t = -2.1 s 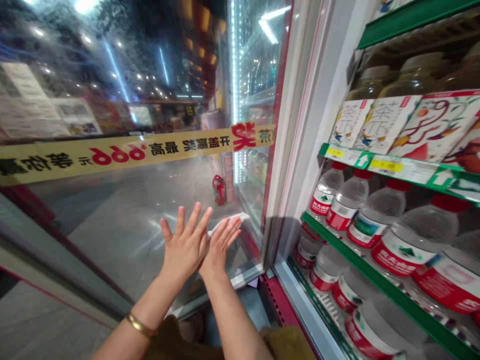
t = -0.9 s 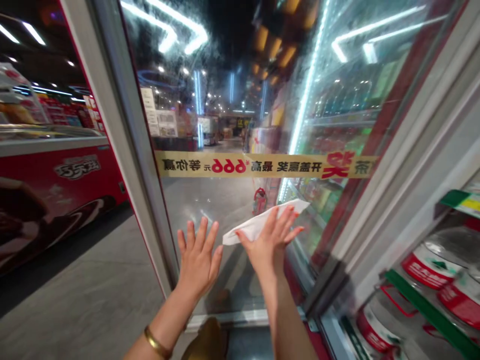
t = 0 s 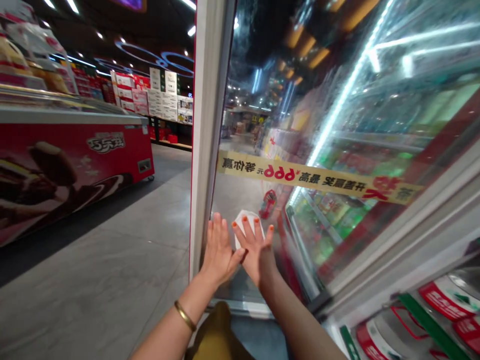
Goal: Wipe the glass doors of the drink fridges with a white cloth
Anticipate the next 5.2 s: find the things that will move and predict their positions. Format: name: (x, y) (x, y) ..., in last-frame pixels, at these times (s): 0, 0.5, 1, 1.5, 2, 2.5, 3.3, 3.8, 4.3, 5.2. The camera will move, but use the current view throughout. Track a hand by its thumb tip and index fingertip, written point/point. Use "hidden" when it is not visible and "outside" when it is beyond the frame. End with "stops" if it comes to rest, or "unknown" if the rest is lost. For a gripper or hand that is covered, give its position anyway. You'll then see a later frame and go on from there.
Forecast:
white cloth: (248, 228) (251, 224) (265, 202) (262, 204) (261, 199) (277, 213) (325, 235) (308, 227) (314, 228) (301, 238)
left hand: (241, 249)/(223, 223) (243, 239)/(231, 217) (251, 221)/(251, 197) (247, 214)/(243, 187) (245, 209)/(239, 183) (246, 208)/(240, 183) (244, 208)/(243, 188) (245, 210)/(242, 189) (243, 211)/(239, 188) (278, 210)/(292, 189)
right hand: (232, 242)/(230, 222) (242, 236)/(241, 215) (242, 230)/(247, 203) (241, 221)/(248, 198) (245, 215)/(252, 192) (248, 220)/(281, 196) (333, 227)/(322, 217) (299, 223)/(304, 207) (278, 230)/(313, 218) (284, 242)/(290, 224)

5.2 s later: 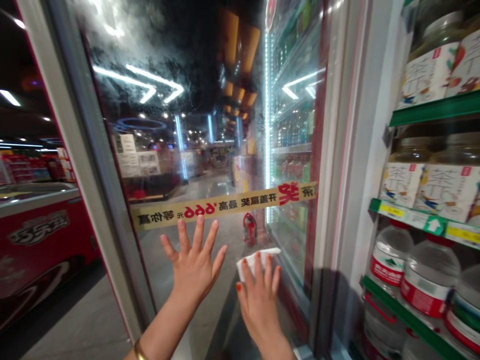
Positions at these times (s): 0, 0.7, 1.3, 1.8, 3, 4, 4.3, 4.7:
white cloth: (257, 263) (266, 215) (300, 234) (307, 248) (244, 231) (237, 200) (229, 231) (216, 192)
left hand: (221, 245)/(216, 223) (218, 252)/(211, 227) (226, 244)/(222, 220) (228, 247)/(221, 223) (208, 254)/(198, 226) (205, 233)/(204, 210) (195, 251)/(189, 227) (185, 230)/(172, 208)
right hand: (244, 275)/(242, 253) (253, 231)/(251, 210) (279, 242)/(289, 224) (291, 252)/(305, 236) (239, 253)/(226, 235) (235, 220)/(223, 205) (233, 247)/(216, 235) (207, 213)/(198, 195)

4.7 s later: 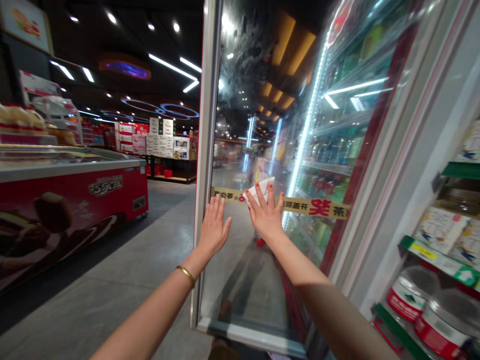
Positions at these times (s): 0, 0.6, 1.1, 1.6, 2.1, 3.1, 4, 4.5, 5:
white cloth: (259, 193) (267, 195) (254, 190) (257, 186) (293, 202) (281, 235) (302, 236) (295, 228) (295, 225)
left hand: (229, 217)/(223, 198) (242, 212)/(240, 194) (230, 208)/(221, 189) (231, 206)/(224, 185) (236, 207)/(230, 186) unknown
right hand: (248, 208)/(244, 192) (259, 214)/(254, 196) (244, 206)/(241, 188) (246, 199)/(244, 181) (272, 211)/(276, 194) (276, 240)/(273, 224) (287, 241)/(294, 224) (282, 241)/(278, 223) (277, 236)/(276, 219)

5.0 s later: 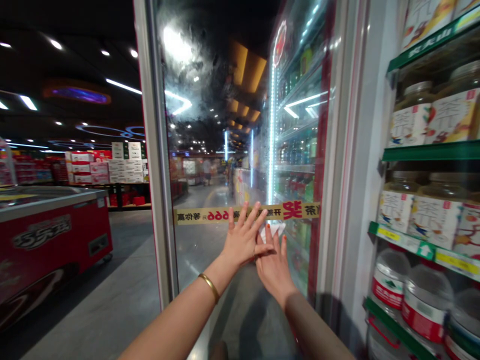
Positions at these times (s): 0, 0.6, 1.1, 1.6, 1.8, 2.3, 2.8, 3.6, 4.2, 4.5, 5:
white cloth: (272, 233) (283, 226) (289, 227) (283, 226) (269, 267) (242, 213) (219, 216) (183, 221) (211, 192) (194, 203) (222, 187)
left hand: (272, 246)/(264, 210) (239, 236)/(235, 211) (240, 238)/(235, 212) (241, 240)/(235, 212) (242, 241)/(237, 212) (239, 246)/(235, 219) (221, 231)/(219, 211) (205, 228)/(187, 210) (232, 213)/(216, 191) (218, 217)/(203, 195) (243, 209)/(231, 185)
right hand: (256, 250)/(252, 231) (269, 240)/(272, 221) (275, 240)/(277, 222) (270, 237)/(274, 218) (260, 271)/(258, 253) (235, 238)/(234, 215) (261, 215)/(259, 195) (283, 215)/(285, 197) (286, 214)/(295, 194) stops

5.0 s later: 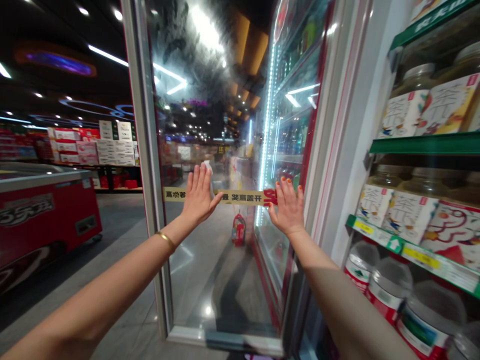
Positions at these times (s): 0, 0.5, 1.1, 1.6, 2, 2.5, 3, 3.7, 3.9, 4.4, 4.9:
white cloth: (205, 172) (234, 165) (267, 198) (276, 201) (253, 211) (184, 236) (178, 248) (202, 229) (207, 264) (203, 246) (217, 228)
left hand: (226, 196)/(215, 170) (245, 194)/(240, 165) (269, 218)/(282, 199) (276, 218)/(289, 209) (252, 232)/(264, 213) (202, 262)/(191, 234) (199, 263)/(185, 242) (219, 249)/(208, 227) (223, 281)/(225, 260) (220, 266)/(219, 240) (229, 247)/(237, 224)
right hand: (271, 203)/(277, 182) (272, 203)/(284, 184) (270, 207)/(288, 186) (275, 210)/(299, 189) (281, 204)/(288, 186) (248, 207)/(248, 187) (249, 205)/(247, 185) (250, 202)/(245, 181) (251, 202)/(246, 182) (252, 203)/(244, 183) (270, 204)/(264, 184)

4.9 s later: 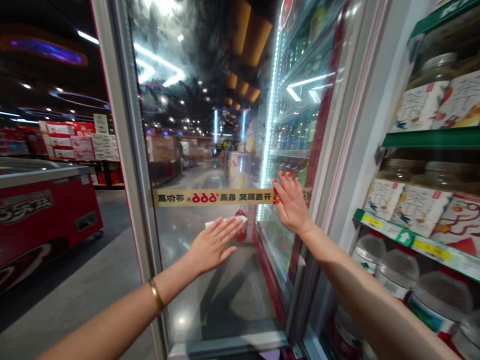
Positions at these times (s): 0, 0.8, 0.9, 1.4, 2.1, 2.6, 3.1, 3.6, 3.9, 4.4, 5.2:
white cloth: (227, 224) (271, 204) (262, 195) (257, 174) (227, 202) (220, 217) (218, 253) (233, 237) (191, 232) (164, 201) (206, 217)
left hand: (239, 242)/(247, 219) (274, 229)/(290, 209) (271, 218)/(287, 197) (270, 206)/(286, 190) (240, 232)/(238, 200) (232, 244)/(233, 216) (224, 274)/(231, 251) (243, 260)/(247, 233) (212, 251)/(204, 228) (189, 225)/(174, 201) (215, 238)/(220, 211)
right hand: (278, 199)/(274, 179) (283, 202)/(303, 180) (279, 204)/(302, 180) (281, 204)/(308, 182) (282, 199)/(286, 180) (281, 200)/(286, 181) (282, 199)/(285, 180) (282, 200)/(285, 180) (282, 199)/(286, 179) (278, 200)/(283, 179) (243, 204)/(244, 182)

